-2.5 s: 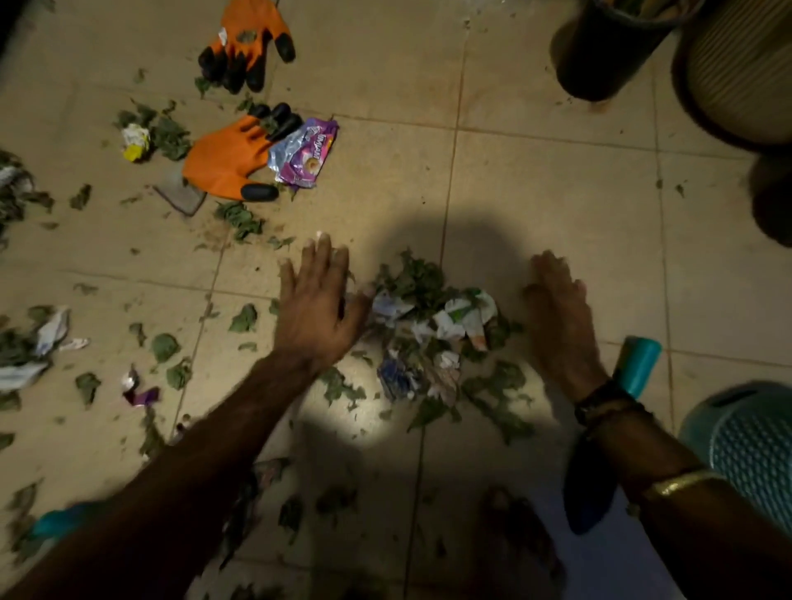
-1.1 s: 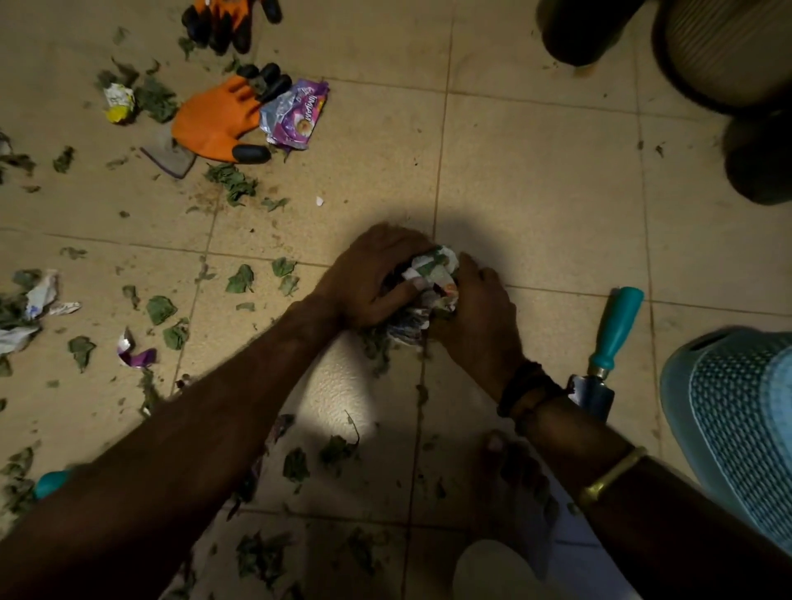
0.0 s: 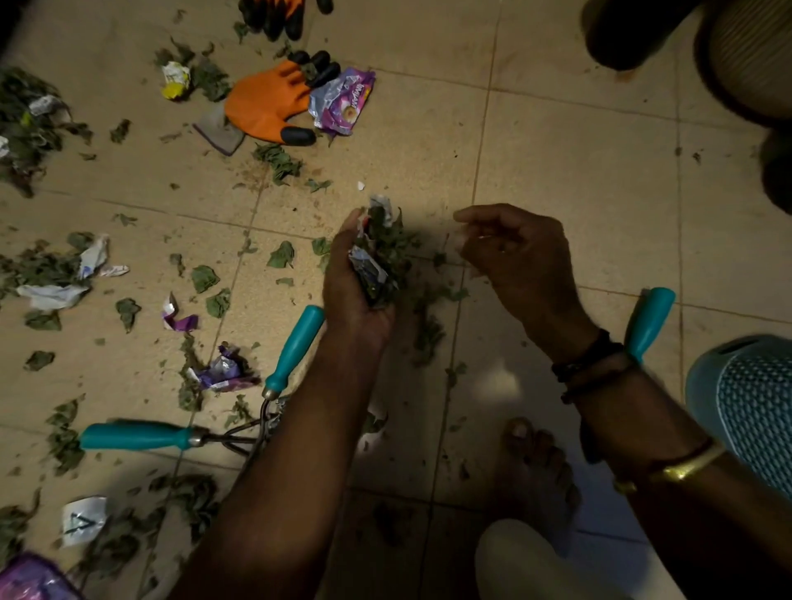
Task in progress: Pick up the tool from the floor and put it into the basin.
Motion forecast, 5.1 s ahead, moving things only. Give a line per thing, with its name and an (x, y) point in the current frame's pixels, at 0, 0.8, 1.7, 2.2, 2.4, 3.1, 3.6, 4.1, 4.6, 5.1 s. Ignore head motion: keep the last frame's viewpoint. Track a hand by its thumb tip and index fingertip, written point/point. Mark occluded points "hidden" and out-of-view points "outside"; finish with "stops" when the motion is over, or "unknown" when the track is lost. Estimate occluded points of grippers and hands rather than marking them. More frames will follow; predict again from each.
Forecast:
bunch of leaves and paper scraps: (381, 254) (290, 271) (311, 279) (150, 291) hidden hidden hidden hidden hidden hidden
left hand: (354, 230)/(382, 211) (265, 238)/(283, 219) (286, 253)/(320, 232) outside unknown
right hand: (461, 242)/(461, 221) (401, 241)/(441, 194) (447, 324)/(425, 306) (459, 225)/(448, 206) unknown

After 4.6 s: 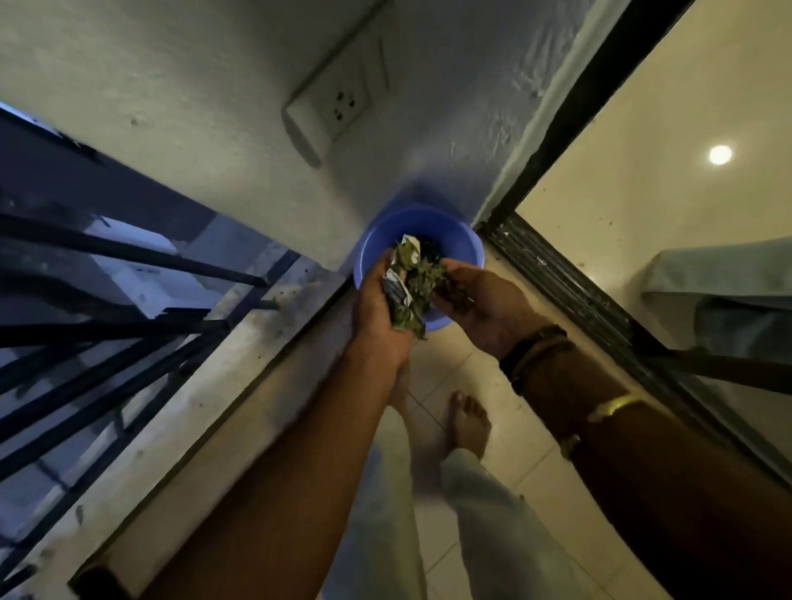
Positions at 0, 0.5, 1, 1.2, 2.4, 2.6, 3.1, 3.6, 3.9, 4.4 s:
left hand: (389, 255)/(410, 254) (419, 238)/(428, 249) unknown
right hand: (442, 270)/(435, 267) (540, 276)/(526, 266) unknown

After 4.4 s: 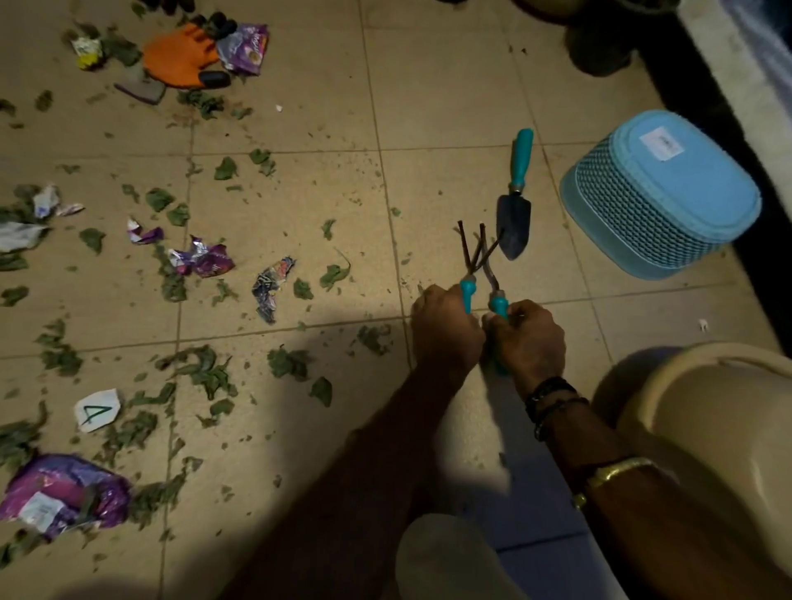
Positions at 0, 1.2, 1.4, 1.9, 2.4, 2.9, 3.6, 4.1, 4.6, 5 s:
teal-handled weeder: (496, 297) (443, 274) stops
bunch of green leaves: (229, 369) (279, 297) (265, 309) (280, 313) (263, 296) (271, 316) (221, 332) (187, 369) (156, 368) (93, 389)
left hand: (472, 307)/(455, 287) (262, 307)/(204, 298) (167, 346)/(100, 370) (187, 253)/(139, 249) (169, 185)/(142, 175) (173, 267)/(177, 250) (288, 347)/(240, 306) (55, 545)/outside outside outside
right hand: (488, 311)/(500, 314) (312, 248)/(334, 213) (340, 213)/(386, 190) (280, 183)/(322, 153) (234, 153)/(246, 141) (296, 208)/(295, 199) (330, 322)/(349, 285) (161, 291)/(203, 245) (120, 366)/(148, 304) (57, 408)/(83, 341)

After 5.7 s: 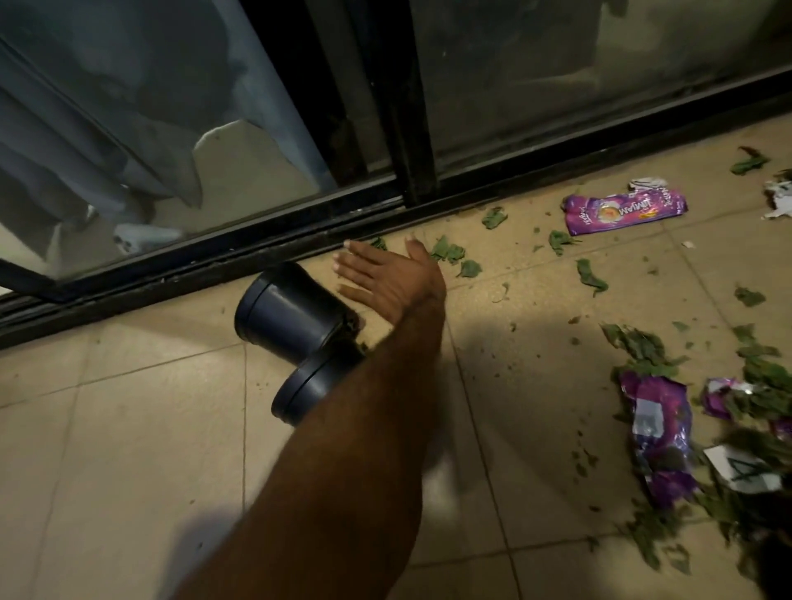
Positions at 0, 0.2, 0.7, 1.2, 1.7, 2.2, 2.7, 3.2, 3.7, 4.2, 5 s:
bunch of purple and pink wrappers: hidden hidden hidden hidden (721, 390) (721, 390) (737, 465) (755, 445) (752, 451) (754, 496) (634, 430)
bunch of green leaves: (742, 433) (742, 433) (742, 433) (742, 433) (742, 433) (742, 433) (767, 520) (789, 525) outside (757, 548) (755, 446)

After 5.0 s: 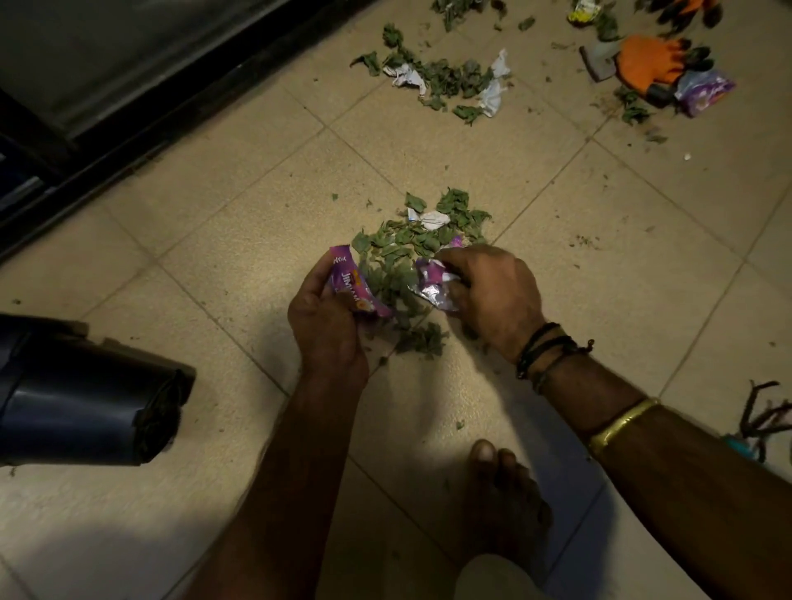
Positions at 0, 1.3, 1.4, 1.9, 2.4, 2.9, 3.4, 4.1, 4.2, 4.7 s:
bunch of purple and pink wrappers: (359, 287) (307, 271) (303, 272) (308, 279) (317, 265) hidden hidden hidden hidden hidden
bunch of green leaves: (415, 254) (406, 250) (399, 254) (381, 248) (467, 218) hidden hidden hidden hidden hidden
left hand: (357, 296)/(340, 257) (307, 269)/(302, 256) (304, 269)/(299, 256) (306, 272)/(302, 262) (299, 245)/(289, 228) unknown
right hand: (440, 270)/(437, 262) (393, 279)/(427, 199) (385, 270)/(404, 196) (391, 253)/(385, 236) (449, 189)/(442, 184) unknown

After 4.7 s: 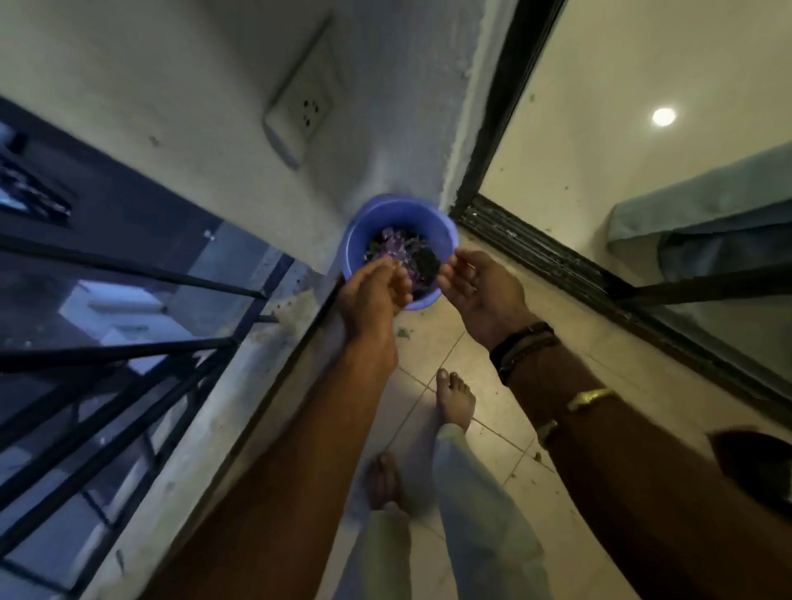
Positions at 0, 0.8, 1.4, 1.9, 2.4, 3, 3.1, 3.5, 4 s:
left hand: (396, 269)/(399, 264) outside outside outside outside outside outside outside outside
right hand: (465, 259)/(454, 261) outside outside outside outside outside outside outside outside

